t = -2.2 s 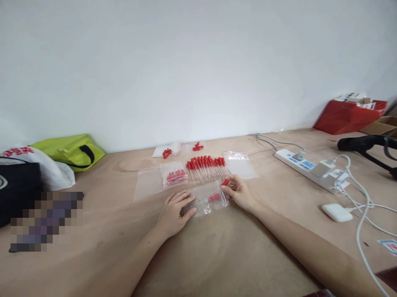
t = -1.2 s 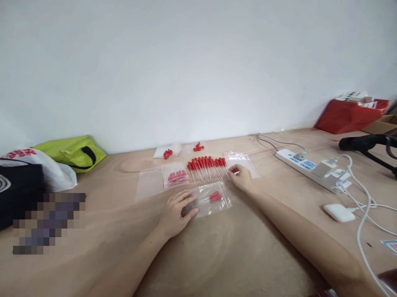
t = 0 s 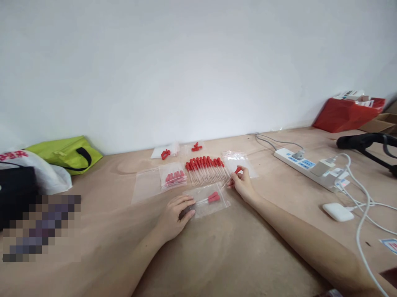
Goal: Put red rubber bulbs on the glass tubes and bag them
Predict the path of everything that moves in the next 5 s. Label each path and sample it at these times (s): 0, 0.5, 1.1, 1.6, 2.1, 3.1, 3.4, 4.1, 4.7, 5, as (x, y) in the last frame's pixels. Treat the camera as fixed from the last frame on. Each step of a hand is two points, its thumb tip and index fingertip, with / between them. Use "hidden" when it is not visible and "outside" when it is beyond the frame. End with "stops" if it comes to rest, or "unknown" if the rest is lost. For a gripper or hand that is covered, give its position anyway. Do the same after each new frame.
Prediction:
glass dropper with red bulb: (234, 175) (230, 178) (208, 195) hidden hidden hidden hidden hidden hidden hidden
glass dropper with red bulb: hidden hidden hidden (225, 168) (230, 158) (230, 177) (219, 185) (210, 193) hidden hidden
right hand: (231, 173)/(237, 167) (230, 174)/(234, 172) (213, 190)/(215, 193) (229, 171)/(228, 166) (232, 166)/(230, 155) (229, 173)/(234, 172) (220, 186)/(223, 183) (216, 190)/(221, 194) (227, 172)/(226, 164) (226, 169)/(228, 156)

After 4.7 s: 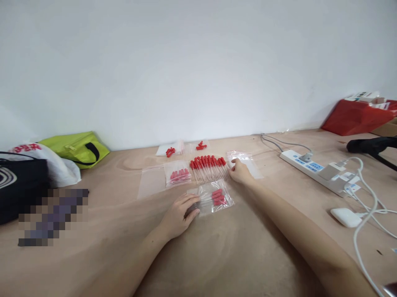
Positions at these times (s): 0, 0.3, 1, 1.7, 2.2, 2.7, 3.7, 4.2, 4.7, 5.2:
clear zip bag: (210, 199) (211, 199) (212, 200) (211, 199) (211, 199) (216, 204) (210, 205) (185, 195) (178, 172) (177, 170)
clear zip bag: (152, 181) (152, 181) (152, 181) (152, 181) (152, 181) (152, 181) (152, 181) (152, 181) (152, 181) (150, 198)
glass dropper with red bulb: (226, 166) (229, 161) (235, 179) (215, 193) hidden hidden hidden hidden hidden hidden
left hand: (197, 210)/(202, 201) (197, 210)/(203, 201) (198, 211)/(204, 200) (198, 211)/(202, 197) (198, 211)/(203, 197) (199, 214)/(206, 200) (187, 191)/(179, 195) (185, 192)/(182, 188) (176, 167)/(171, 163) (149, 212)/(149, 197)
right hand: (231, 171)/(230, 163) (231, 168)/(233, 155) (234, 175)/(239, 172) (223, 187)/(220, 189) (222, 189)/(224, 188) (223, 189)/(227, 184) (226, 205)/(220, 200) (221, 207)/(216, 202) (224, 197)/(220, 194) (224, 197)/(220, 195)

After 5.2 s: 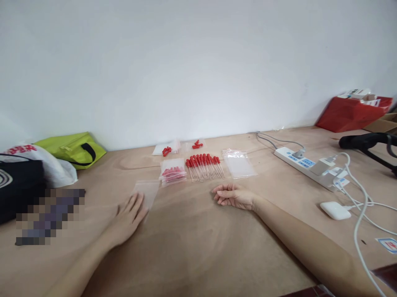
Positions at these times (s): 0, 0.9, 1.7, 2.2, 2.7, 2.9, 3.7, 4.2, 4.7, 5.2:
clear zip bag: (145, 196) (200, 198) (201, 199) (201, 198) (200, 200) (201, 200) (201, 201) (203, 201) (202, 200) (206, 201)
glass dropper with red bulb: hidden hidden (219, 165) (218, 165) (226, 169) (233, 174) (216, 191) (204, 198) stops
glass dropper with red bulb: hidden hidden hidden hidden (217, 167) (217, 167) (217, 167) (217, 167) (217, 166) (237, 175)
left hand: (145, 210)/(146, 196) (199, 217)/(202, 197) (195, 210)/(199, 199) (195, 212)/(198, 199) (195, 212)/(199, 199) (195, 211)/(199, 198) (195, 212)/(200, 196) (195, 212)/(201, 199) (190, 208)/(197, 203) (194, 210)/(201, 201)
right hand: (218, 194)/(214, 193) (215, 215)/(213, 205) (220, 189)/(221, 193) (217, 167)/(218, 164) (223, 168)/(229, 155) (230, 172)/(238, 162) (220, 194)/(220, 191) (216, 193)/(213, 193) (216, 165)/(216, 164) (236, 174)/(241, 161)

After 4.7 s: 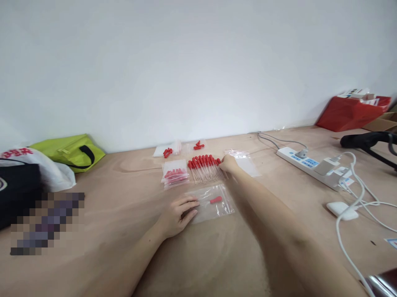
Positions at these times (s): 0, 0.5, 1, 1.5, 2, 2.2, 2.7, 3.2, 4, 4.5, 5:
glass dropper with red bulb: (221, 167) (242, 175) (230, 184) (213, 199) (214, 197) (214, 197) (214, 197) hidden hidden hidden hidden
glass dropper with red bulb: hidden hidden hidden hidden (218, 168) (218, 167) (239, 171) (225, 184) (213, 195) hidden hidden
glass dropper with red bulb: hidden hidden hidden hidden hidden hidden hidden hidden hidden (221, 164) (244, 175)
right hand: (219, 165)/(219, 164) (240, 175)/(244, 161) (231, 180)/(235, 176) (222, 197)/(218, 196) (219, 167)/(221, 162) (216, 169)/(217, 164) (236, 169)/(242, 158) (231, 178)/(231, 177) (224, 182)/(224, 185) (219, 165)/(221, 161) (237, 178)/(247, 165)

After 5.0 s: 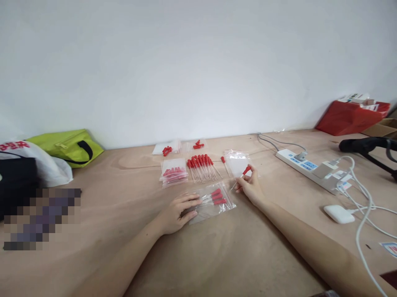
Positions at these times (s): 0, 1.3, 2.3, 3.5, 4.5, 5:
glass dropper with red bulb: (243, 176) (211, 194) hidden hidden hidden hidden
glass dropper with red bulb: (225, 166) (225, 166) (222, 162) (241, 181) (226, 193) (213, 197)
right hand: (236, 179)/(246, 166) (222, 190)/(224, 189) (224, 170)/(223, 159) (235, 181)/(243, 172) (225, 196)/(230, 193) (221, 195)/(225, 193)

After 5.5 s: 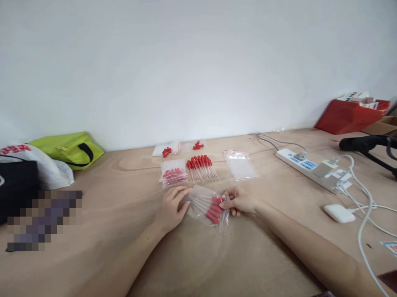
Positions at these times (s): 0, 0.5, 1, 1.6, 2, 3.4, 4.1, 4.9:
clear zip bag: (208, 206) (167, 213) (154, 180) (152, 183) stops
clear zip bag: (241, 165) (241, 165) (238, 166) (212, 204) (203, 202) (196, 202) (196, 204) (200, 201)
left hand: (189, 201)/(194, 193) (172, 225)/(178, 211) (152, 189)/(154, 177) (204, 212)/(207, 199) (197, 210)/(198, 196) (186, 212)/(190, 201) (186, 212)/(191, 201) (190, 211)/(194, 202)
right hand: (217, 207)/(223, 205) (233, 184)/(231, 185) (239, 170)/(241, 173) (215, 189)/(215, 185) (213, 194)/(215, 188) (212, 176)/(213, 177) (203, 171)/(202, 161) (230, 168)/(233, 161)

